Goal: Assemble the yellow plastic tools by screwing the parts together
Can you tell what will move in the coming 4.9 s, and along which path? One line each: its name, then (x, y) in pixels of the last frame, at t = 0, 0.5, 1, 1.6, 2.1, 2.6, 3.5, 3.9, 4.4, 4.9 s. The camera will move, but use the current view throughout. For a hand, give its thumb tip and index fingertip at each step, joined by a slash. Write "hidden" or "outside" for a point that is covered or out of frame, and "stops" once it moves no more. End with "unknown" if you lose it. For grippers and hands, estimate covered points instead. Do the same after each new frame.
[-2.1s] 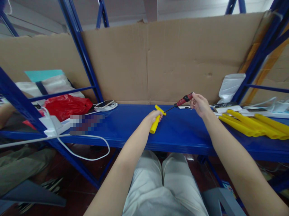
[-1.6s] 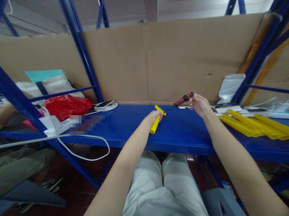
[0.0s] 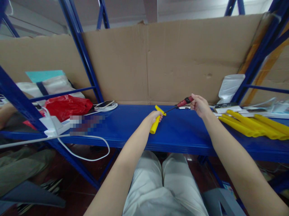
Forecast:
red and black screwdriver: (182, 104) (182, 103) (182, 103) (182, 104) (182, 103) (182, 104) (184, 105) (184, 106) (182, 110) (170, 114)
right hand: (190, 93)/(193, 98) (188, 94)/(193, 98) (187, 95)/(190, 97) (187, 96)/(193, 99) (187, 96)/(190, 99) (187, 96)/(193, 100) (189, 98)/(193, 101) (191, 97)/(195, 103) (188, 101)/(192, 106) (176, 113)/(179, 113)

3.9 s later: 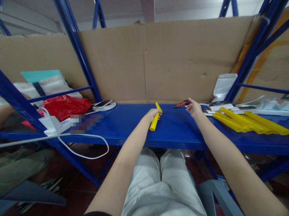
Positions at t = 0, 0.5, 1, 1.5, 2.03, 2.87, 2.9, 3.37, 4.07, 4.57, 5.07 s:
red and black screwdriver: (180, 105) (179, 109) (167, 113) stops
left hand: (162, 112)/(162, 111) (160, 111)/(158, 104) (161, 112)/(161, 105) (163, 113)/(163, 107) (162, 113)/(162, 107) (164, 114)/(163, 107) (164, 113)/(163, 107) (163, 113)/(164, 107) (164, 114)/(164, 107) (164, 114)/(164, 107) (165, 113)/(166, 106)
right hand: (186, 96)/(191, 102) (184, 100)/(188, 104) (172, 111)/(175, 112) (174, 116)/(172, 112) (189, 113)/(187, 109) unknown

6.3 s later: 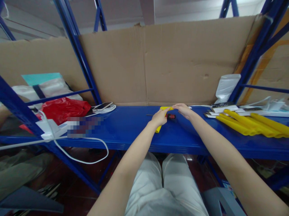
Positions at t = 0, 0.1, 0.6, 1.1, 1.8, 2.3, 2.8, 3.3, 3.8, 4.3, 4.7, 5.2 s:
yellow T-shaped plastic tool: (162, 119) (162, 119) (161, 119) (161, 119) (162, 119) (162, 119) (162, 117) (164, 118) (164, 117) (164, 117) (164, 117) (158, 113)
left hand: (165, 117)/(169, 108) (164, 118)/(169, 109) (163, 117)/(166, 107) (163, 118)/(166, 107) (165, 117)/(167, 106) (165, 118)/(167, 106) (166, 115)/(164, 104) (169, 116)/(169, 104) (170, 115)/(169, 103) (170, 116)/(170, 103) (170, 114)/(170, 102) (162, 109)/(159, 102)
right hand: (171, 107)/(171, 108) (171, 108)/(170, 109) (187, 113)/(183, 114) (186, 115)/(184, 117) (182, 116)/(181, 117) (182, 116)/(181, 118) (180, 112)/(178, 112) (170, 106)/(176, 104) (169, 106)/(175, 104) (170, 106)/(175, 104) (171, 104)/(172, 103) (168, 115)/(167, 111)

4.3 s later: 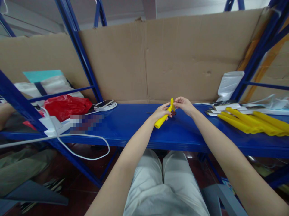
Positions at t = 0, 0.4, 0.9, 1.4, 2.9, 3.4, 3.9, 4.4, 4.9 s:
yellow T-shaped plastic tool: (165, 115) (165, 115) (159, 111) (159, 111) (162, 116) (163, 118) (163, 118) (161, 117) (160, 117)
red and black screwdriver: (173, 113) (173, 113) (173, 113) (166, 113) (187, 97) (186, 96) (186, 97) (181, 97) (180, 97)
left hand: (171, 114)/(171, 101) (171, 112)/(171, 100) (163, 107)/(160, 100) (162, 107)/(159, 100) (165, 113)/(160, 105) (167, 115)/(165, 107) (167, 115)/(166, 107) (164, 114)/(162, 106) (163, 113)/(161, 105)
right hand: (171, 103)/(176, 102) (171, 101)/(173, 101) (169, 113)/(168, 108) (171, 117)/(172, 116) (196, 87)/(195, 89) (197, 86)/(196, 90) (197, 86)/(198, 92) (190, 90)/(191, 91) (192, 87)/(191, 93)

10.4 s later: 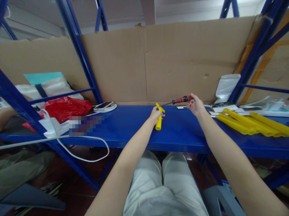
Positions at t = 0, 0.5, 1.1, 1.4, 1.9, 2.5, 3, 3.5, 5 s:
red and black screwdriver: (179, 101) (179, 101) (179, 101) (179, 101) (179, 100) (179, 101) (183, 102) (184, 105) (183, 112)
right hand: (190, 92)/(192, 98) (190, 91)/(193, 99) (187, 93)/(191, 100) (188, 93)/(192, 100) (187, 95)/(188, 97) (186, 93)/(190, 98) (191, 92)/(194, 98) (190, 96)/(193, 101) (191, 107)/(191, 106)

